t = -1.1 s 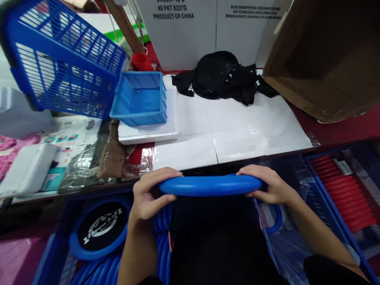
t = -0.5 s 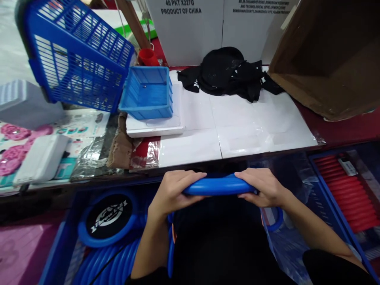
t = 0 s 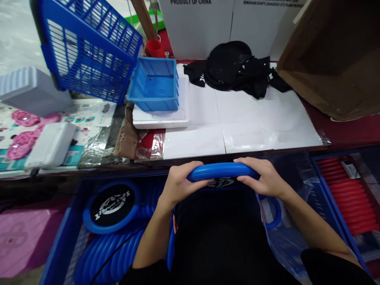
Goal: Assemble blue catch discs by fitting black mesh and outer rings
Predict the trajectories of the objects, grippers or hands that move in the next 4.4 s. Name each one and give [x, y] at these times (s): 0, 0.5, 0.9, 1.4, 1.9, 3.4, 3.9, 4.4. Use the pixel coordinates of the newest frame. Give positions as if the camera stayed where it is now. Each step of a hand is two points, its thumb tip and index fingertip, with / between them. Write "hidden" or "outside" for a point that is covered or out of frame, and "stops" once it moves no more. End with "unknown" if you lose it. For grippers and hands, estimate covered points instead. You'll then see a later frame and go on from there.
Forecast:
blue catch disc with black mesh: [222, 175] [226, 172] [217, 173] [214, 188] [219, 193] [122, 215] outside [142, 261]
left hand: [213, 177]/[206, 168] [172, 171]/[185, 165] [166, 178]/[175, 174] [184, 205]/[184, 183] [194, 206]/[196, 186] [169, 251]/[168, 251] outside [138, 278]/[147, 272]
right hand: [238, 178]/[232, 160] [265, 159]/[258, 156] [253, 158]/[251, 159] [249, 194]/[242, 173] [247, 198]/[241, 178] [157, 188]/[159, 179] [108, 237]/[124, 236] [152, 189]/[151, 193]

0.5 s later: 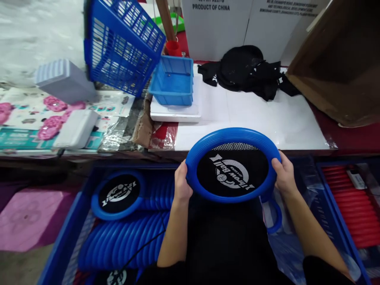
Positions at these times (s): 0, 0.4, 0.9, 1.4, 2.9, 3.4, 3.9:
blue catch disc with black mesh: [233, 166] [224, 167] [222, 179] [226, 183] [133, 199] [104, 268] [142, 250]
left hand: [183, 160]/[193, 158] [177, 167]/[183, 165] [193, 192]/[193, 173] [202, 194]/[206, 175] [170, 241]/[169, 241] outside [137, 266]/[146, 262]
right hand: [271, 157]/[264, 154] [260, 154]/[257, 156] [256, 186]/[249, 166] [253, 190]/[249, 170] [168, 176]/[168, 169] [117, 220]/[131, 221] [157, 181]/[156, 185]

